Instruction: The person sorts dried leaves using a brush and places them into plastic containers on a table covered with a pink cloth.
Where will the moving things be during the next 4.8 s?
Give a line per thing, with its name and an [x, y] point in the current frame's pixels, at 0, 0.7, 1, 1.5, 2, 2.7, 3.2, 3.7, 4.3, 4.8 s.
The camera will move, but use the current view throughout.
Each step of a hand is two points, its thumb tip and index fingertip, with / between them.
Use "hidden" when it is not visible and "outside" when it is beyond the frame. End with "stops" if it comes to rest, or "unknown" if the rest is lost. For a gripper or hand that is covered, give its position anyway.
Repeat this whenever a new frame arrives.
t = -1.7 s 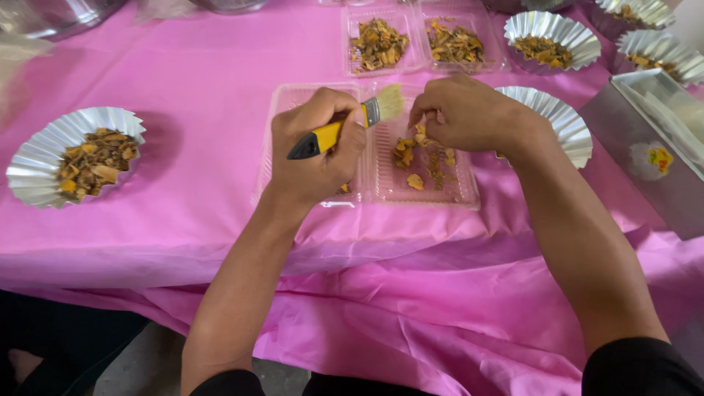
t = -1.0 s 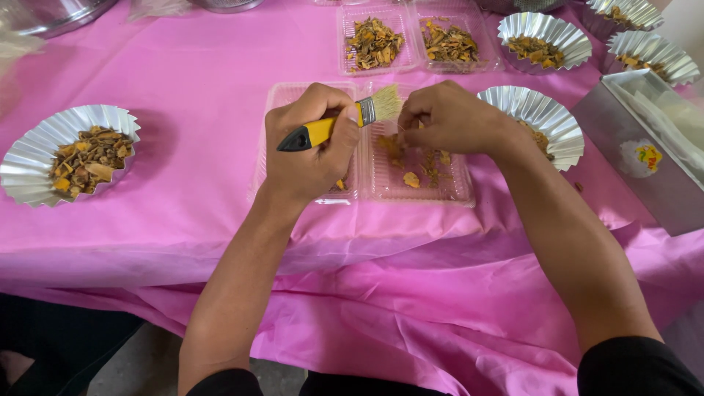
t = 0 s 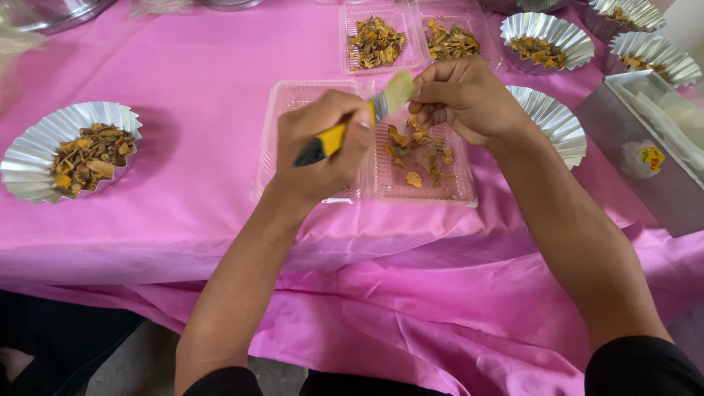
yellow and black paintbrush: [350, 123] [351, 138] [348, 136] [352, 133] [343, 116] [335, 126] [341, 117] [350, 120] [354, 121] [341, 130]
yellow dried leaf piece: [408, 102] [403, 85] [404, 83] [401, 83] [403, 83] [405, 83] hidden hidden hidden [419, 118]
left hand: [357, 120]/[363, 123] [361, 125]/[361, 134] [358, 123]/[357, 134] [364, 118]/[361, 133] [351, 101]/[352, 110] [347, 111]/[351, 125] [352, 106]/[359, 122] [360, 115]/[365, 128] [373, 117]/[373, 129] [357, 117]/[360, 129]
right hand: [412, 95]/[412, 100] [415, 88]/[415, 93] [416, 86]/[416, 92] [416, 87]/[415, 94] [414, 89]/[415, 94] [415, 91]/[415, 93] [431, 143]/[428, 141] [440, 143]/[438, 141] [441, 132]/[440, 130] [434, 132]/[431, 127]

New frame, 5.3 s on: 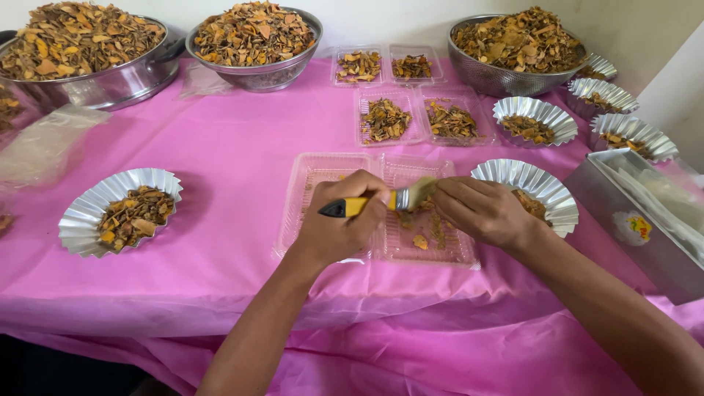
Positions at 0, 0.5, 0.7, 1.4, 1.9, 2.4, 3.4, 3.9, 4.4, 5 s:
yellow and black paintbrush: [374, 202] [360, 192] [363, 207] [368, 193] [357, 198] [356, 198] [370, 198] [379, 196] [372, 196] [367, 193]
small orange dried leaf piece: hidden hidden hidden hidden hidden hidden [413, 168] [416, 159] [415, 167] [426, 185]
left hand: [384, 195]/[385, 203] [370, 188]/[373, 198] [376, 196]/[374, 206] [374, 191]/[375, 203] [364, 188]/[362, 197] [364, 187]/[361, 199] [378, 192]/[376, 197] [387, 195]/[383, 197] [380, 196]/[379, 195] [373, 184]/[371, 191]
right hand: [435, 201]/[435, 198] [436, 202]/[434, 198] [435, 201]/[433, 198] [436, 196]/[436, 192] [544, 180]/[555, 193] [413, 190]/[413, 185] [413, 174]/[409, 163] [418, 159]/[406, 153] [415, 155]/[412, 146] [420, 163]/[416, 151]

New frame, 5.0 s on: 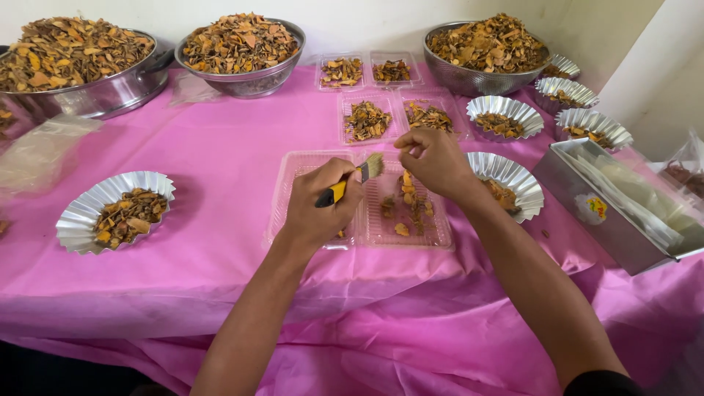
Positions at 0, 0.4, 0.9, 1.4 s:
small orange dried leaf piece: [407, 178] [406, 178] [397, 167] [396, 160]
left hand: [354, 174]/[353, 181] [358, 178]/[355, 185] [371, 185]/[369, 187] [358, 185]/[359, 185]
right hand: [400, 158]/[397, 147] [410, 176]/[402, 170] [396, 164]/[394, 155] [395, 157]/[393, 150]

